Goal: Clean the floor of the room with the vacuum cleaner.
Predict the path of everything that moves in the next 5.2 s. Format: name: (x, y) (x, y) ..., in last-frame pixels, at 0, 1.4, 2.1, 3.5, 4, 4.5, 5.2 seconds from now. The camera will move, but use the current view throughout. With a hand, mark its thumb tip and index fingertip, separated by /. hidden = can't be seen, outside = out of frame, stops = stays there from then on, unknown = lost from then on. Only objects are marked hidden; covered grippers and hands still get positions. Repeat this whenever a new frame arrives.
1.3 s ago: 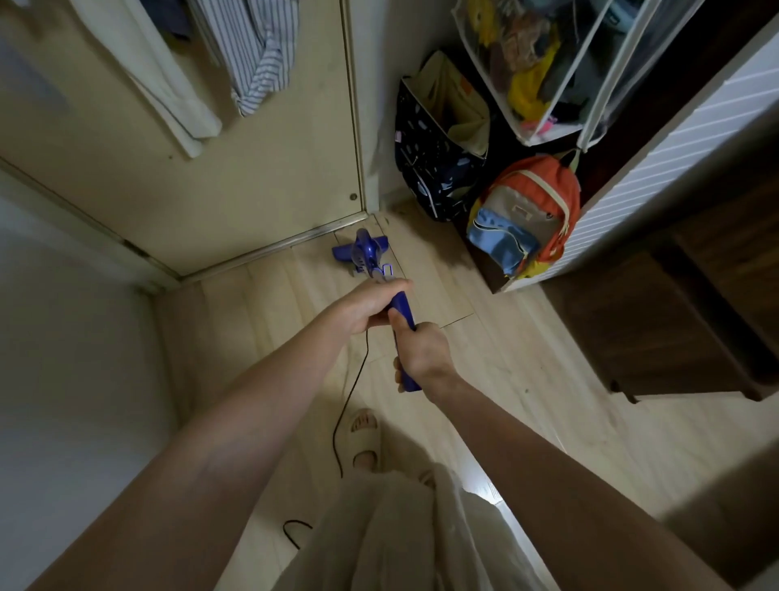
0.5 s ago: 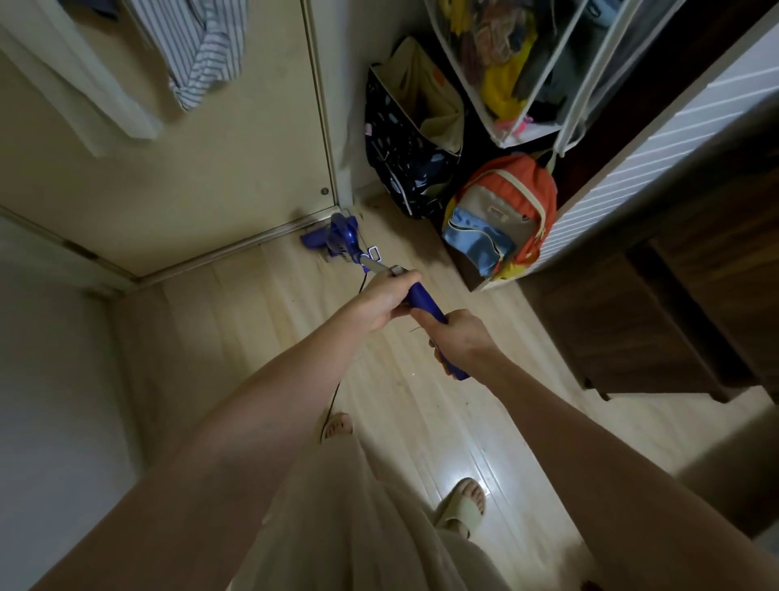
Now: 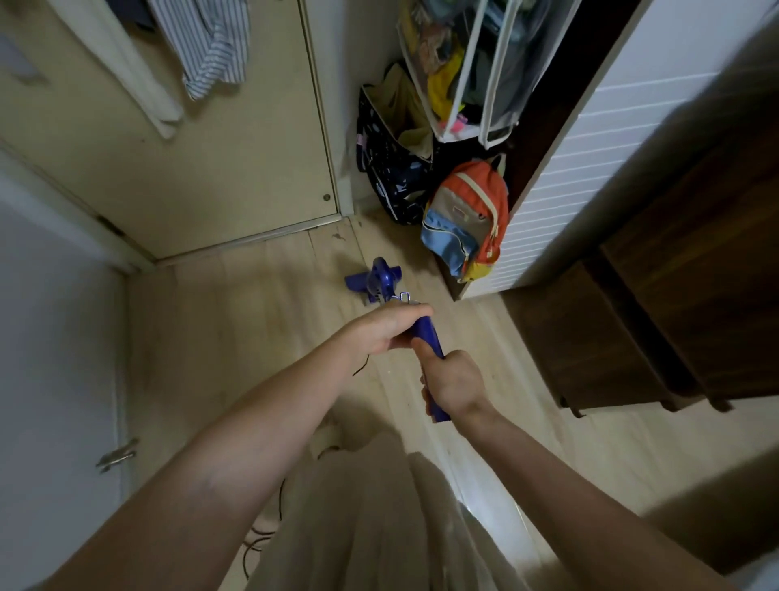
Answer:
blue corded stick vacuum cleaner: (386, 288) (377, 222) (440, 291) (432, 273) (467, 294) (443, 266) (436, 251)
left hand: (435, 314)/(429, 318) (419, 248)/(415, 254) (488, 325)/(486, 328) (462, 292)/(461, 299) (506, 316)/(504, 322) (466, 289)/(467, 294) (466, 271)/(463, 279)
right hand: (416, 339)/(422, 377) (410, 266)/(418, 286) (478, 349)/(488, 371) (454, 314)/(463, 332) (501, 341)/(510, 369) (460, 310)/(466, 330) (455, 292)/(463, 314)

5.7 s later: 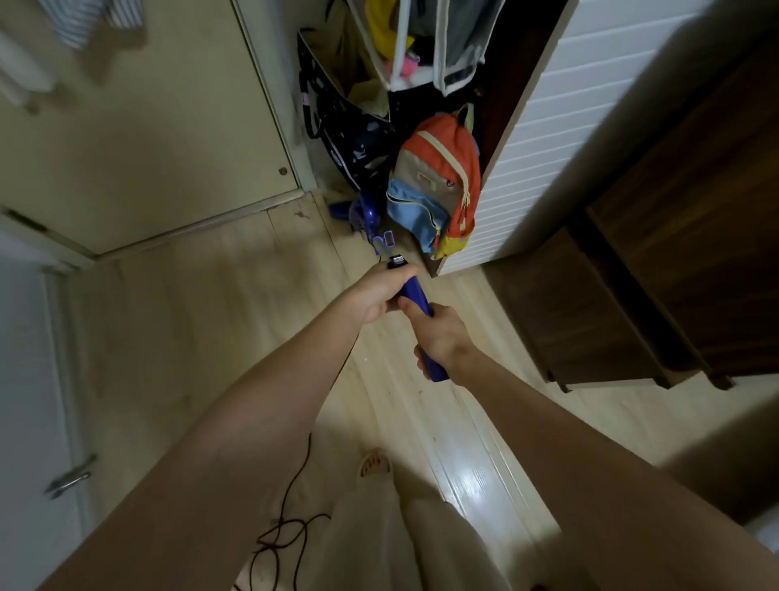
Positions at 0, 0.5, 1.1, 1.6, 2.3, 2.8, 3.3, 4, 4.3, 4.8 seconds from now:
blue corded stick vacuum cleaner: (377, 238) (410, 291) (465, 294) (485, 311) (478, 299) (455, 250) (551, 397) (597, 445) (540, 365) (529, 340)
left hand: (420, 270)/(416, 276) (476, 312)/(470, 317) (518, 316)/(507, 325) (548, 329)/(543, 340) (519, 321)/(512, 332) (509, 285)/(505, 289) (623, 431)/(623, 440) (664, 453)/(671, 470) (580, 393)/(584, 402) (570, 367)/(567, 376)
right hand: (403, 296)/(412, 323) (463, 344)/(484, 386) (512, 354)/(527, 396) (548, 375)/(567, 413) (517, 365)/(529, 397) (508, 322)/(521, 342) (640, 494)/(648, 514) (688, 520)/(696, 545) (584, 447)/(588, 470) (576, 418)/(592, 453)

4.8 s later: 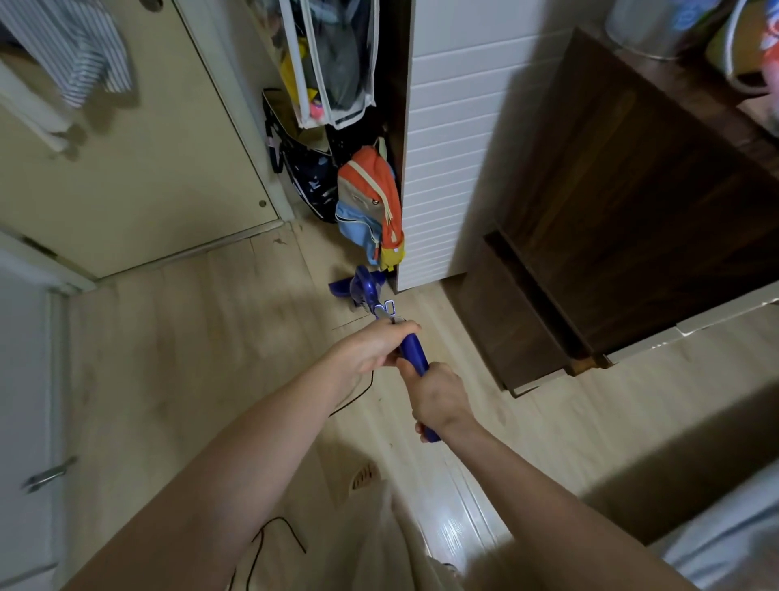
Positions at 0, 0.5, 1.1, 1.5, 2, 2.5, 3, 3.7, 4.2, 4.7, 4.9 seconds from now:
blue corded stick vacuum cleaner: (374, 301) (386, 316) (437, 516) outside outside outside outside outside (402, 520) outside outside
left hand: (418, 327)/(414, 334) (439, 351)/(433, 357) (492, 540)/(486, 549) outside outside outside outside outside (427, 549)/(428, 563) outside outside
right hand: (403, 358)/(415, 386) (424, 385)/(437, 406) outside outside outside outside outside outside outside outside outside

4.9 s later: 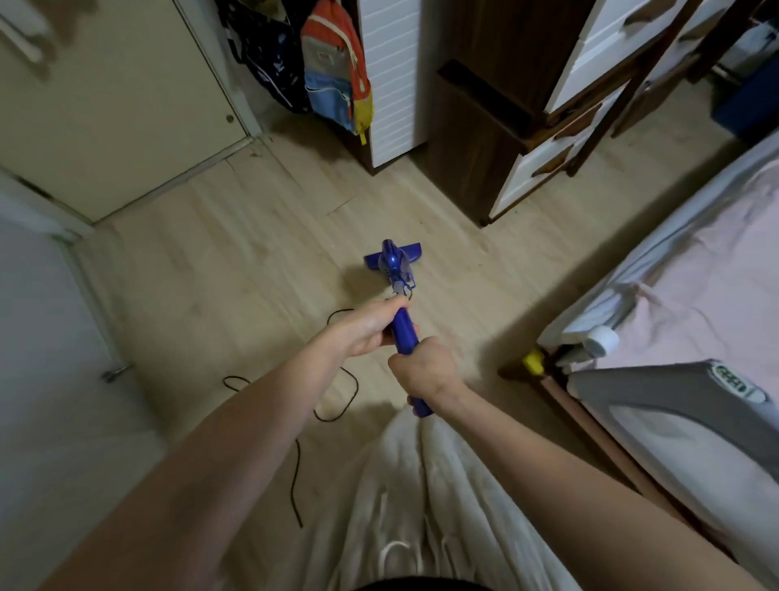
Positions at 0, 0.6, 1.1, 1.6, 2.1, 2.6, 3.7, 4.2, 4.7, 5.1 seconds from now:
blue corded stick vacuum cleaner: (397, 275) (403, 258) (438, 173) (453, 148) (438, 120) (466, 169) (520, 261) (417, 185) (355, 129) (320, 95)
left hand: (411, 307)/(409, 313) (419, 292)/(416, 297) (463, 203)/(460, 207) (480, 183)/(478, 183) (460, 155)/(458, 159) (497, 193)/(496, 196) (563, 259)/(563, 265) (458, 193)/(459, 196) (395, 136)/(393, 139) (362, 109)/(359, 114)
right hand: (402, 363)/(406, 363) (393, 342)/(401, 346) (454, 242)/(461, 243) (481, 216)/(487, 216) (457, 175)/(467, 177) (519, 232)/(516, 229) (624, 308)/(616, 306) (491, 234)/(488, 230) (417, 165)/(416, 162) (376, 137)/(378, 132)

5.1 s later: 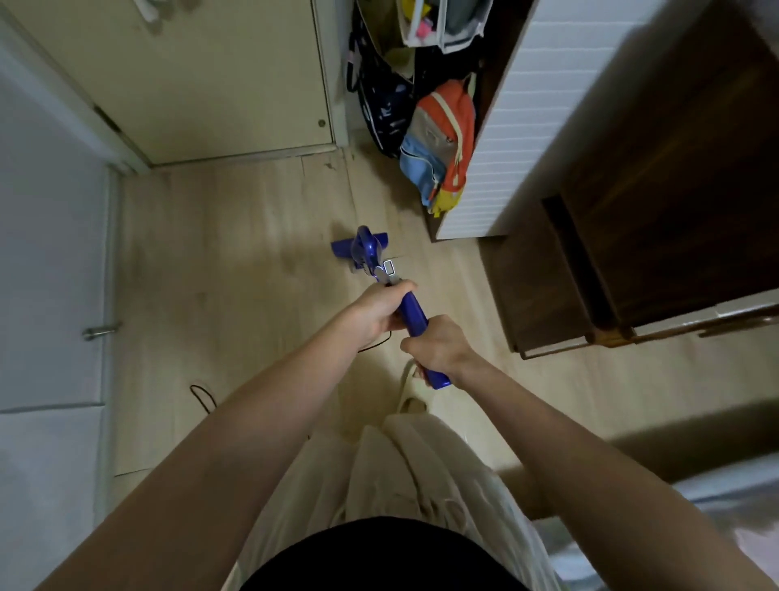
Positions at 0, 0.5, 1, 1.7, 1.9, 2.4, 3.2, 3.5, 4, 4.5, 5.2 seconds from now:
blue corded stick vacuum cleaner: (375, 262) (370, 140) (357, 109) (323, 208) (314, 233) (314, 219) (274, 88) (259, 77) (272, 102) (360, 159) (288, 144)
left hand: (417, 288)/(410, 295) (399, 163)/(396, 170) (383, 128)/(379, 139) (375, 199)/(371, 213) (371, 226)/(369, 240) (374, 206)/(373, 221) (310, 106)/(309, 116) (291, 97)/(294, 108) (303, 111)/(303, 125) (360, 156)/(352, 166) (336, 144)/(334, 158)
right hand: (411, 347)/(415, 343) (393, 208)/(399, 204) (378, 174)/(381, 171) (383, 252)/(382, 248) (377, 283)/(376, 277) (387, 258)/(388, 256) (323, 144)/(324, 141) (307, 137)/(308, 138) (316, 155)/(315, 152) (386, 176)/(388, 173) (358, 177)/(359, 172)

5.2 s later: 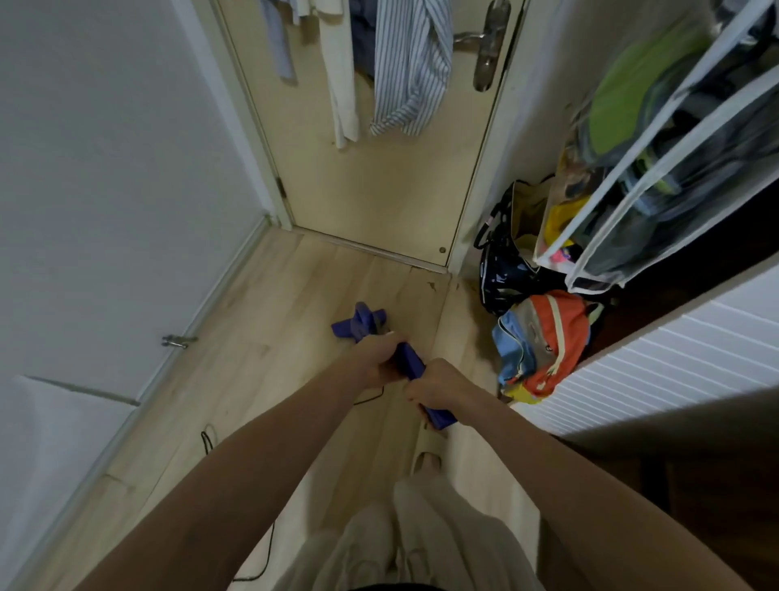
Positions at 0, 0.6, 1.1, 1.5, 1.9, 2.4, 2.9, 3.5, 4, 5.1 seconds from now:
blue corded stick vacuum cleaner: (366, 327) (362, 219) (362, 211) (392, 258) (336, 278) (314, 200) (295, 151) (310, 166) (347, 223) (313, 189)
left hand: (413, 340)/(407, 347) (389, 238)/(388, 250) (385, 221)/(380, 237) (392, 245)/(387, 261) (380, 277)/(370, 292) (349, 195)/(348, 206) (326, 150)/(326, 166) (341, 167)/(340, 180) (379, 219)/(377, 230) (344, 182)/(342, 193)
right hand: (413, 394)/(415, 392) (390, 278)/(394, 275) (389, 263)/(389, 263) (405, 283)/(408, 280) (378, 324)/(379, 321) (359, 228)/(358, 226) (346, 176)/(345, 177) (359, 197)/(357, 199) (397, 253)/(392, 252) (362, 210)/(358, 211)

